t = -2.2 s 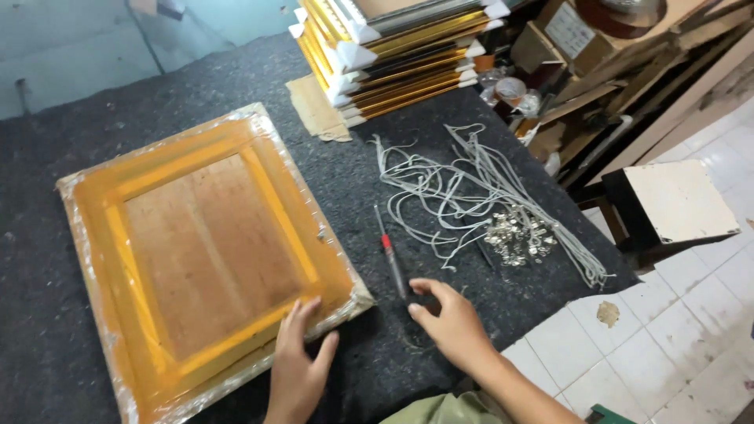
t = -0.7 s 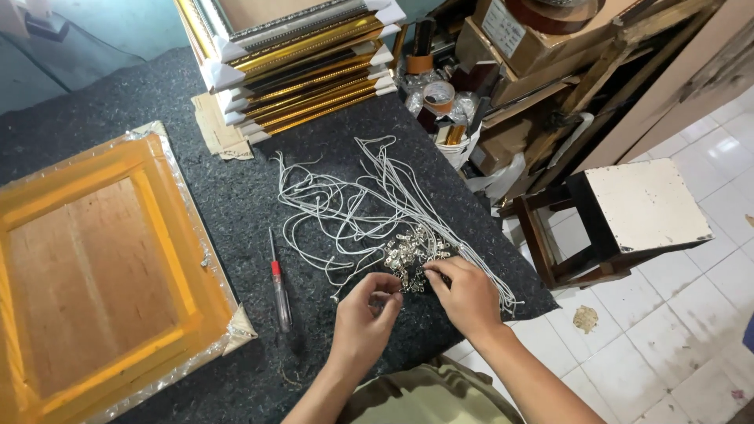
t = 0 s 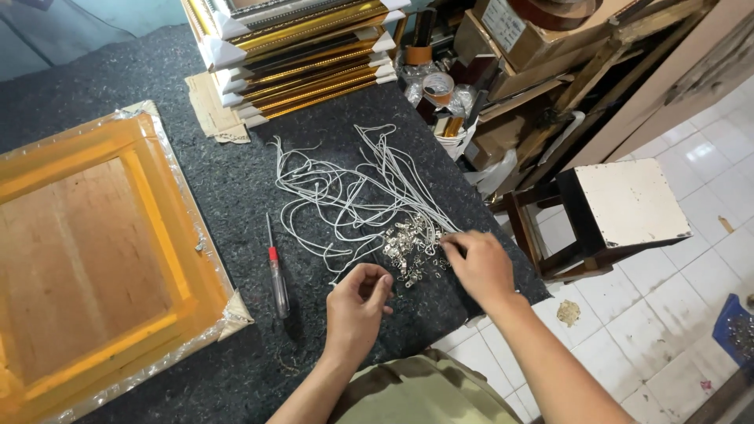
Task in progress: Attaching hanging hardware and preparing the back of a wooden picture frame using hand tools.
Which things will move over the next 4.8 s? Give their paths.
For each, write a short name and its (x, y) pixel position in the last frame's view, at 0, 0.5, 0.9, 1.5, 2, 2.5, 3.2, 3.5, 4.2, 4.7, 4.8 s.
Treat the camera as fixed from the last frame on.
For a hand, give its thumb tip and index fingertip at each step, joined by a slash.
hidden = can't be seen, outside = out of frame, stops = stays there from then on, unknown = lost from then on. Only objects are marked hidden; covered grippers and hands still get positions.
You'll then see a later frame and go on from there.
small metal hanger: hidden hidden hidden (403, 271) (396, 271) (405, 279) (401, 275) (401, 276) (452, 296) (473, 299) (471, 301)
left hand: (388, 279)/(393, 282) (385, 280)/(389, 280) (394, 284)/(396, 286) (383, 279)/(384, 278) (390, 279)/(387, 267) (396, 283)/(398, 281) (397, 284)/(392, 276) (399, 285)/(396, 275) (444, 301)/(443, 301) (464, 303)/(458, 313) (462, 305)/(454, 317)
right hand: (443, 245)/(441, 241) (439, 241)/(439, 241) (415, 291)/(410, 283) (405, 277)/(404, 271) (405, 271)/(403, 262) (411, 277)/(398, 271) (409, 283)/(400, 270) (411, 289)/(402, 274) (461, 299)/(460, 286) (482, 302)/(490, 285) (480, 302)/(495, 299)

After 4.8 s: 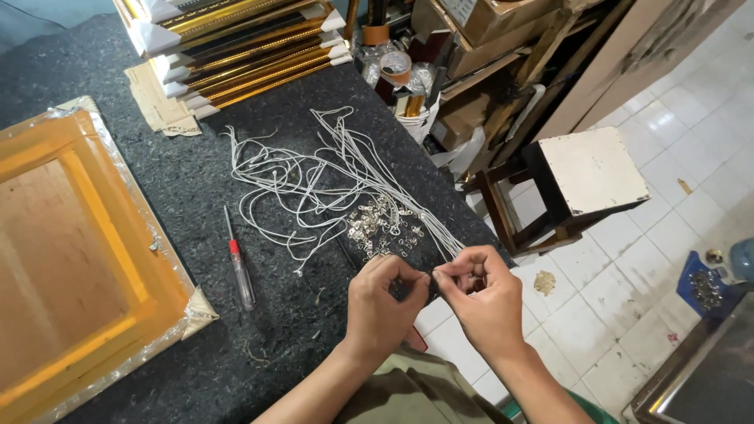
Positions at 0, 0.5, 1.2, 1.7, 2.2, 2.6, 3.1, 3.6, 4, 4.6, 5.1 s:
small metal hanger: (430, 273) (383, 269) (335, 255) (350, 256) (351, 259) (353, 260) (345, 260) (346, 259) (349, 259) (340, 253) (341, 249)
left hand: (421, 278)/(413, 290) (373, 271)/(376, 282) (332, 260)/(334, 265) (341, 260)/(344, 265) (344, 261)/(350, 266) (349, 263)/(354, 267) (340, 265)/(344, 268) (341, 264)/(345, 268) (342, 263)/(347, 268) (335, 258)/(339, 263) (337, 254)/(342, 258)
right hand: (439, 273)/(453, 269) (389, 270)/(398, 261) (383, 231)/(390, 231) (364, 261)/(363, 243) (359, 266)/(359, 253) (355, 269)/(355, 256) (397, 225)/(392, 217) (386, 231)/(388, 227) (401, 225)/(397, 220) (372, 236)/(377, 229) (358, 249)/(359, 240)

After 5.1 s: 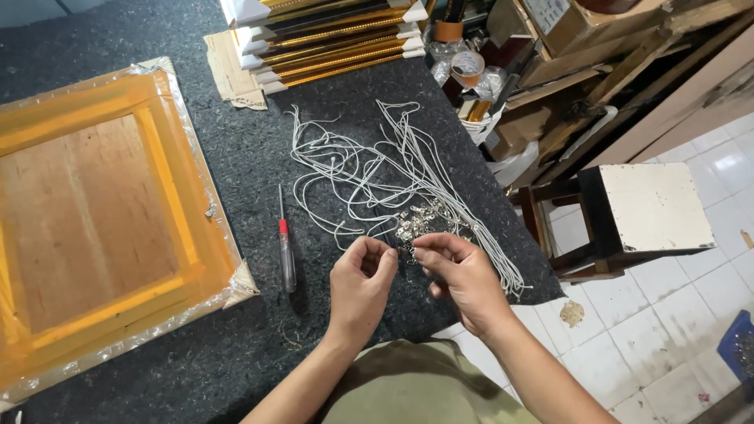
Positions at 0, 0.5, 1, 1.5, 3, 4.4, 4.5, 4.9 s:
small metal hanger: (397, 250) (400, 254) (400, 254) (402, 256) (403, 257) (420, 258) (425, 262) (424, 268)
left hand: (393, 254)/(396, 259) (394, 256)/(396, 262) (395, 257)/(397, 263) (395, 260)/(398, 267) (399, 261)/(400, 268) (416, 265)/(420, 269) (422, 268)/(422, 272) (420, 271)/(418, 269)
right hand: (414, 253)/(414, 243) (405, 258)/(412, 247) (406, 263)/(409, 251) (407, 261)/(408, 251) (412, 271)/(412, 257) (432, 264)/(422, 243) (431, 265)/(431, 247) (427, 274)/(445, 255)

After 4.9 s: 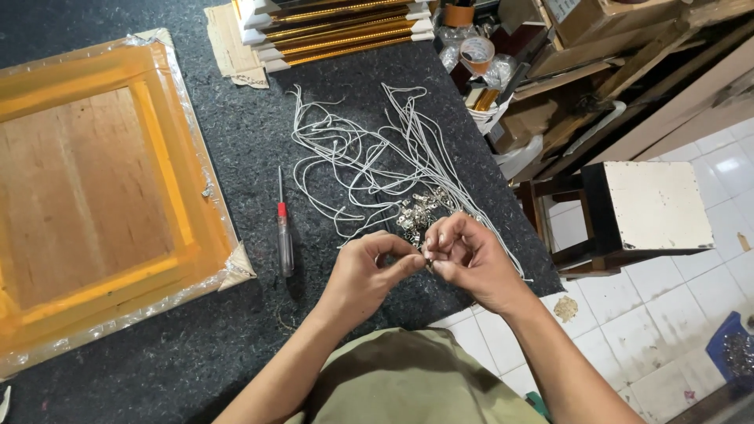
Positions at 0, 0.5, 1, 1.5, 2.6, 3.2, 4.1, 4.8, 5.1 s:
small metal hanger: (426, 258) (427, 255) (429, 253) (424, 251) (403, 249) (397, 239) (404, 236) stops
left hand: (421, 260)/(419, 258) (426, 258)/(422, 255) (433, 261)/(424, 252) (420, 257)/(420, 246) (398, 256)/(404, 244) (397, 244)/(395, 240) (405, 245)/(402, 233) (395, 238)/(395, 237) (399, 240)/(402, 232)
right hand: (428, 264)/(448, 245) (425, 260)/(458, 248) (430, 256)/(469, 251) (427, 251)/(456, 248) (441, 237)/(443, 233) (432, 225)/(437, 231) (413, 234)/(406, 235) stops

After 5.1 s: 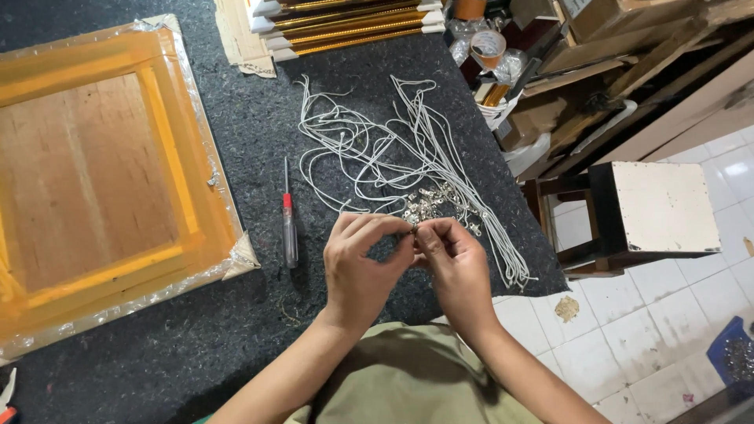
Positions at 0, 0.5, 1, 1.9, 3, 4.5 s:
right hand: (421, 228)/(413, 232) (425, 222)/(423, 238) (426, 225)/(424, 234) (430, 213)/(423, 231) (427, 211)/(421, 231) (425, 222)/(418, 228)

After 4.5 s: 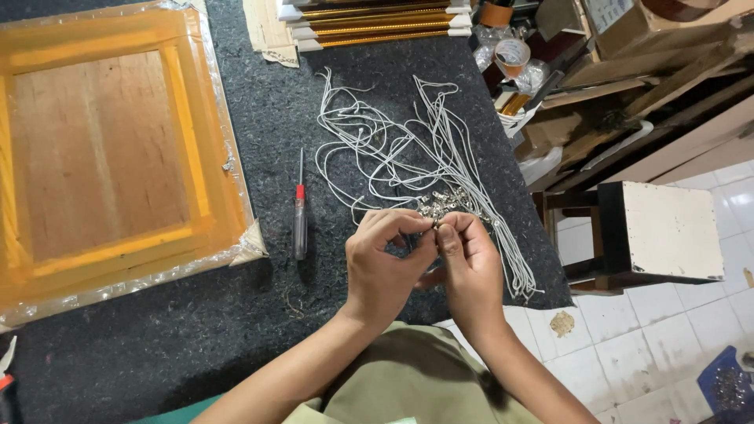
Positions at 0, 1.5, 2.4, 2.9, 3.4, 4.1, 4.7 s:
right hand: (445, 224)/(436, 229) (440, 227)/(436, 229) (449, 223)/(438, 240) (433, 227)/(454, 220) (442, 225)/(460, 208) (437, 232)/(459, 212) (446, 227)/(458, 219)

